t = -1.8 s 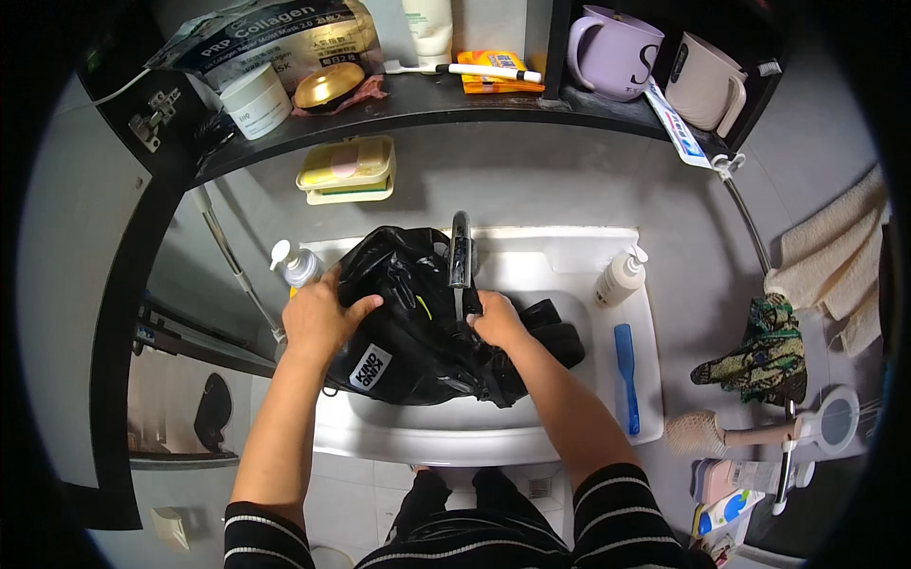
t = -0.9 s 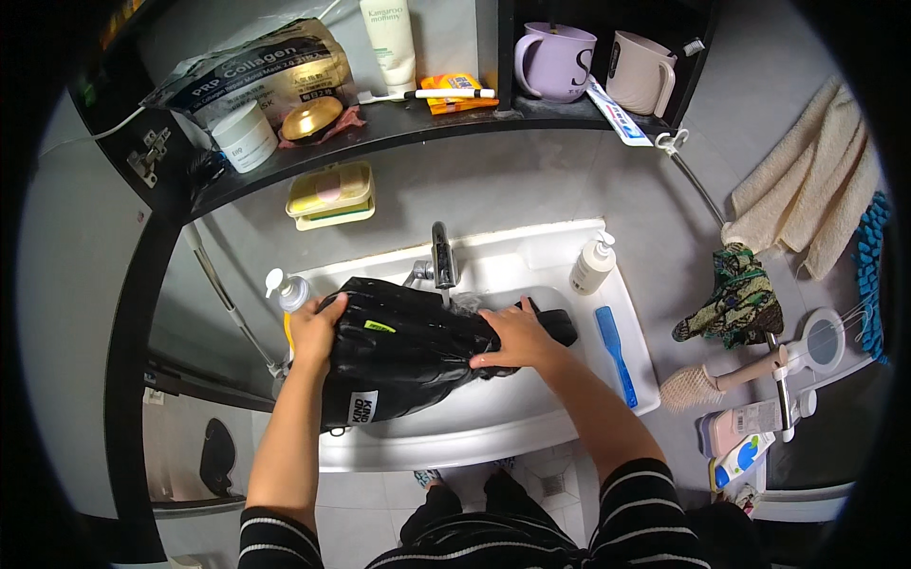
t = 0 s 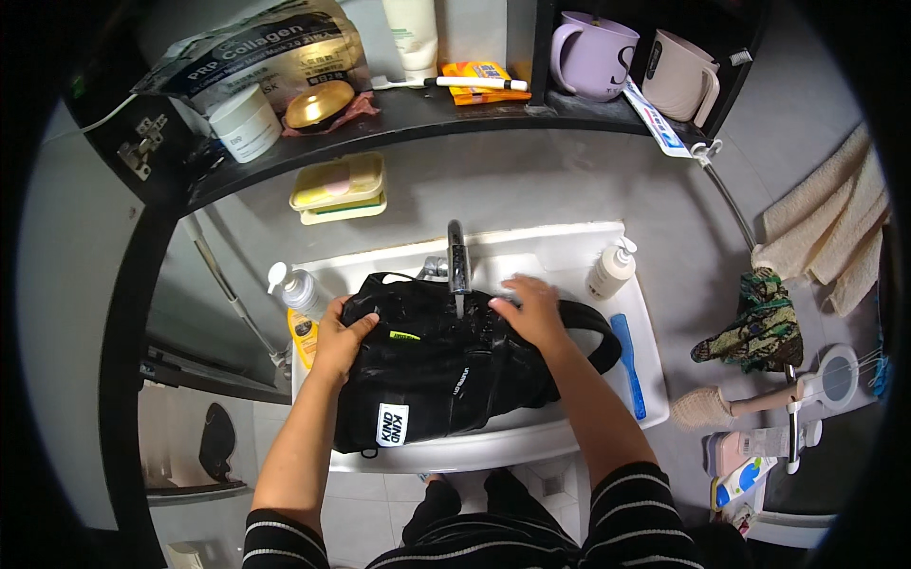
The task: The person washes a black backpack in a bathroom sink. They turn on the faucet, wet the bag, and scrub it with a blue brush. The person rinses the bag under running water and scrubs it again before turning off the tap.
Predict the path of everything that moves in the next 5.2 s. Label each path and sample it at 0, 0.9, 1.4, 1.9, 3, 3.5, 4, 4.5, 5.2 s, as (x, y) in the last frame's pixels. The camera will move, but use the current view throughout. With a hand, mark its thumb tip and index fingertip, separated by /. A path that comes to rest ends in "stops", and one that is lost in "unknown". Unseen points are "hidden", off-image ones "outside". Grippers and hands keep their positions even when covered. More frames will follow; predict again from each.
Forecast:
black backpack: (438, 363) (441, 374) (440, 386) (440, 389) (448, 354) (429, 377) (412, 389) (412, 380) (406, 390)
blue scrub brush: (628, 364) (478, 323) (512, 339) (476, 348) (502, 352) (516, 350) (476, 347) (410, 367) (479, 363)
left hand: (372, 318)/(359, 303) (378, 335)/(379, 335) (381, 359)/(377, 350) (394, 343)/(392, 342) (394, 347)/(364, 308) (342, 330)/(361, 346) (320, 347)/(346, 359) (350, 403)/(329, 382) (352, 407)/(344, 397)
right hand: (498, 303)/(511, 289) (491, 351)/(490, 332) (526, 352)/(520, 336) (500, 376)/(493, 353) (507, 382)/(510, 361) (508, 373)/(509, 356) (477, 387)/(474, 366) (436, 400)/(429, 378) (491, 379)/(489, 367)

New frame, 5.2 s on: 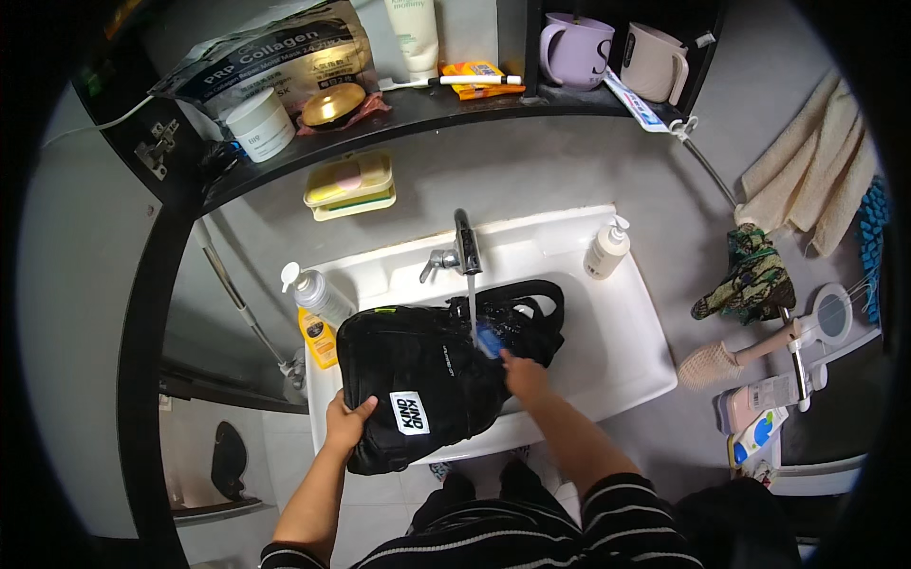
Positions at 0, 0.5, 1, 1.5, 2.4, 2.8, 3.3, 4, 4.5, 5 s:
black backpack: (427, 377) (476, 357) (491, 342) (488, 352) (489, 350) (494, 341) (508, 336) (498, 343) (479, 336) (467, 351)
blue scrub brush: (495, 347) (572, 325) (532, 300) (532, 304) (515, 296) (555, 266) (567, 308) (494, 308) (538, 346) (505, 307)
left hand: (375, 397)/(366, 389) (405, 347)/(423, 330) (489, 298)/(475, 302) (482, 344)/(452, 329) (528, 348)/(465, 322) (467, 301)/(475, 315) (485, 319)/(495, 332) (421, 329)/(440, 345) (390, 284)/(374, 287) (396, 349)/(401, 364)
right hand: (506, 364)/(503, 353) (581, 357)/(579, 340) (556, 344)/(552, 322) (546, 326)/(537, 310) (523, 309)/(518, 294) (568, 305)/(566, 278) (593, 336)/(586, 316) (522, 348)/(522, 323) (553, 386)/(557, 359) (522, 342)/(523, 322)

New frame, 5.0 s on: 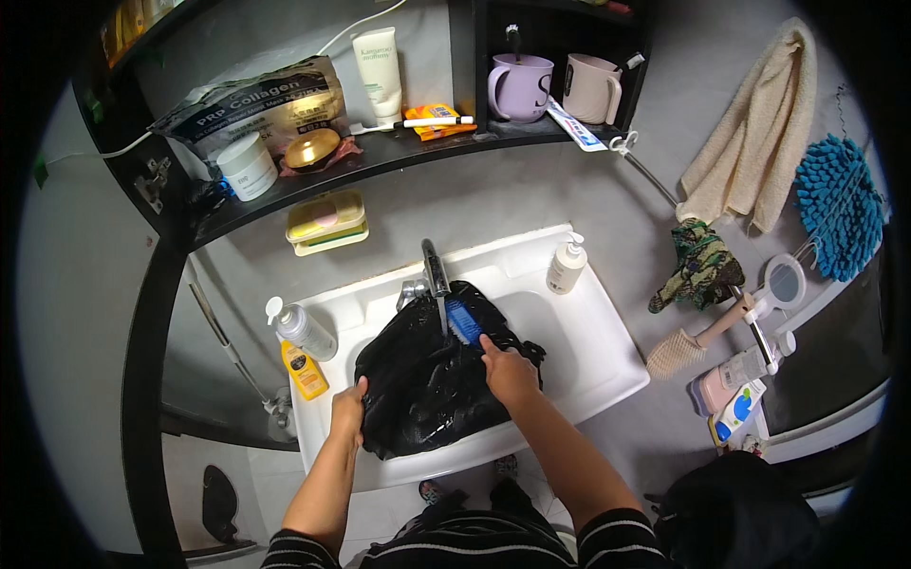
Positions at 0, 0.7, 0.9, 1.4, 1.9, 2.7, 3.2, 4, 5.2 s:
black backpack: (438, 373) (455, 368) (447, 374) (454, 370) (442, 367) (429, 388) (438, 375) (439, 385) (434, 382)
blue scrub brush: (470, 329) (414, 365) (452, 344) (397, 369) (453, 365) (431, 361) (473, 311) (450, 338) (465, 347)
left hand: (373, 376)/(379, 391) (377, 370)/(384, 388) (370, 370)/(379, 385) (371, 372)/(376, 391) (411, 377)/(389, 343) (346, 380)/(344, 397) (418, 380)/(407, 355) (406, 397)/(376, 383) (406, 417)/(404, 399)
right hand: (489, 358)/(488, 340) (457, 384)/(447, 363) (468, 378)/(462, 357) (433, 394)/(425, 374) (476, 387)/(477, 366) (475, 352)/(463, 341) (491, 335)/(499, 334) (485, 350)/(480, 337) (492, 376)/(487, 350)

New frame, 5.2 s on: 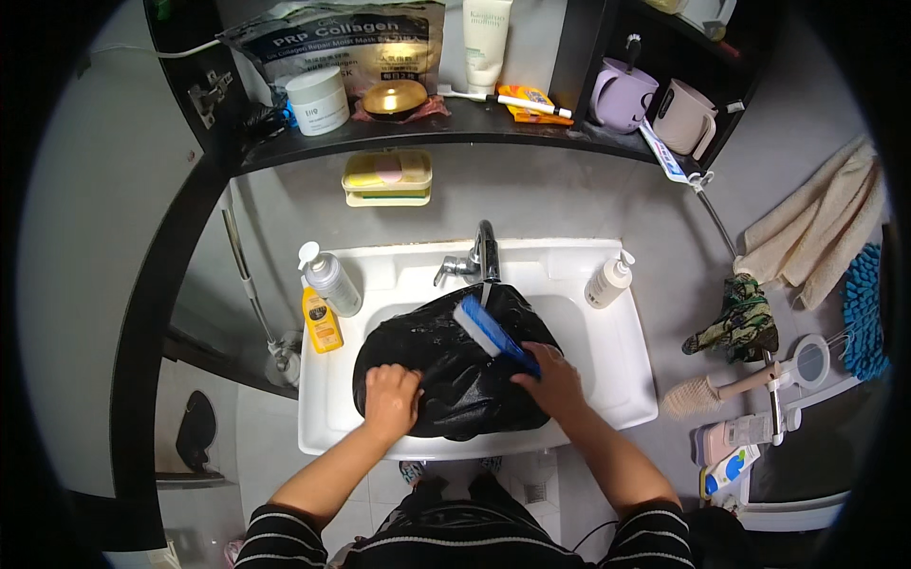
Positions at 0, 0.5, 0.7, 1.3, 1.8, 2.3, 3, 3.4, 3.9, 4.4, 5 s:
black backpack: (458, 366) (461, 365) (469, 365) (456, 368) (451, 371) (457, 365) (431, 370) (442, 384) (441, 385) (434, 380) (466, 367)
blue scrub brush: (498, 339) (491, 347) (451, 370) (470, 342) (495, 324) (524, 350) (440, 328) (452, 337) (466, 356) (494, 359) (508, 342)
left hand: (420, 394)/(423, 376) (449, 418)/(462, 404) (447, 419)/(461, 404) (431, 404)/(440, 390) (400, 401)/(399, 388) (467, 317)/(454, 291) (351, 351)/(366, 326) (368, 379)/(386, 357) (376, 371)/(392, 348) (411, 335)/(391, 331) (463, 302)/(459, 307)
right hand: (518, 374)/(520, 347) (517, 375)/(513, 349) (483, 392)/(480, 370) (482, 367)/(485, 354) (522, 353)/(526, 336) (538, 377)/(540, 369) (478, 359)/(477, 348) (484, 365)/(486, 353) (491, 381)/(493, 372) (506, 380)/(507, 373) (528, 373)/(529, 363)

